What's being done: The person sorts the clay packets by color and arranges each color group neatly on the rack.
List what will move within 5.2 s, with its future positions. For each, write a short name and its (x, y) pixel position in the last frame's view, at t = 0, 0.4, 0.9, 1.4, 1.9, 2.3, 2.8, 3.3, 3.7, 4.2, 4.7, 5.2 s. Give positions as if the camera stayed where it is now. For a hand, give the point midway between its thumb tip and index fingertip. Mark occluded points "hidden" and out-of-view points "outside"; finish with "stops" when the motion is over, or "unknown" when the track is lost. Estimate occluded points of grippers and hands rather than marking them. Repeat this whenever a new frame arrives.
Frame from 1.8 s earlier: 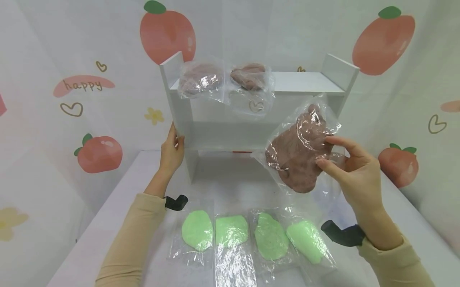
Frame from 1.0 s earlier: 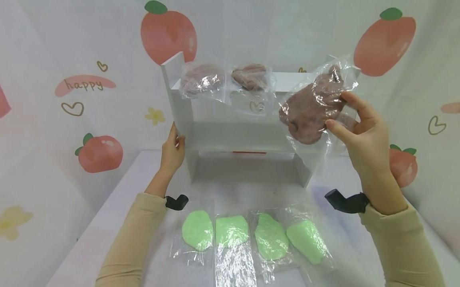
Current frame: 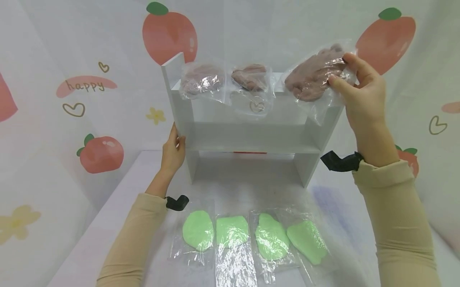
brown clay packet: (316, 75) (306, 76) (298, 81) stops
green clay packet: (308, 242) (308, 242) (308, 242) (308, 242) (308, 242) (308, 242) (308, 242) (308, 242) (308, 242) (308, 242) (306, 238) (304, 231)
right hand: (334, 66) (322, 66) (315, 76) (319, 74) (329, 86) (328, 114) (301, 168) (301, 196) (303, 212) (299, 223) (299, 226) (298, 220)

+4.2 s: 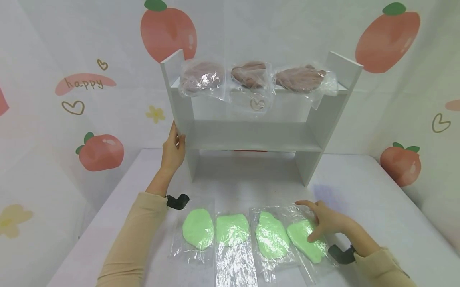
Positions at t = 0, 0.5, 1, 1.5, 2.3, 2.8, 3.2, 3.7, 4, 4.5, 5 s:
green clay packet: (308, 240) (306, 239) (304, 232) (299, 217) (286, 197) (274, 185) (263, 174) (245, 155) (236, 146) (223, 140) (217, 136)
right hand: (300, 223) (300, 226) (299, 221) (298, 206) (289, 187) (278, 176) (267, 165) (252, 149) (240, 142) (226, 135) (220, 133)

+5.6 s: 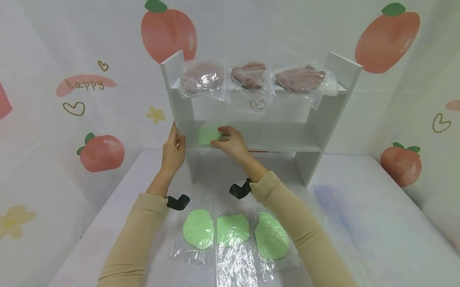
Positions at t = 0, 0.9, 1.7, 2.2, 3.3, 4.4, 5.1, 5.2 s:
green clay packet: (271, 237) (271, 237) (271, 237) (271, 237) (269, 235) (267, 219) (272, 196) (272, 193)
right hand: (212, 135) (215, 139) (246, 176) (268, 204) (268, 226) (268, 215) (276, 193) (277, 192)

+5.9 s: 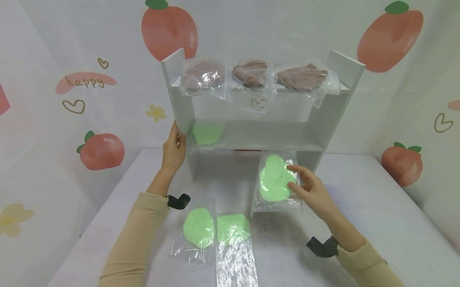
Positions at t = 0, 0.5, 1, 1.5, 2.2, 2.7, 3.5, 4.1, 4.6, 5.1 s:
green clay packet: (277, 179) (273, 166) (267, 154) (259, 144) (248, 137) (241, 135) stops
right hand: (287, 177) (283, 168) (276, 157) (266, 145) (255, 135) (248, 135) (249, 135) (255, 159) (251, 206) (240, 224)

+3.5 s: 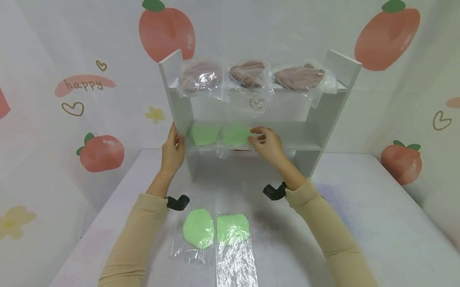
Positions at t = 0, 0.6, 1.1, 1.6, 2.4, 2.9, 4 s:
squarish green clay packet: (232, 230) (232, 230) (232, 230) (232, 230) (233, 229) (233, 223) (247, 194)
right hand: (247, 135) (253, 158) (250, 206) (240, 224) (235, 229) (236, 221) (254, 198)

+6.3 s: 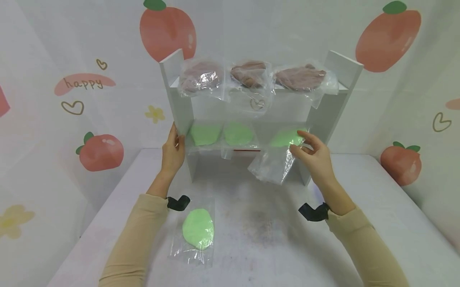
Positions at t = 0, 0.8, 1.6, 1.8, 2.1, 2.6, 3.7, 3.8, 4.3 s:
squarish green clay packet: (286, 140) (275, 129) (266, 129) stops
right hand: (293, 139) (283, 128) (276, 131) (277, 134) (270, 145) (244, 181) (207, 220) (206, 221) (200, 222)

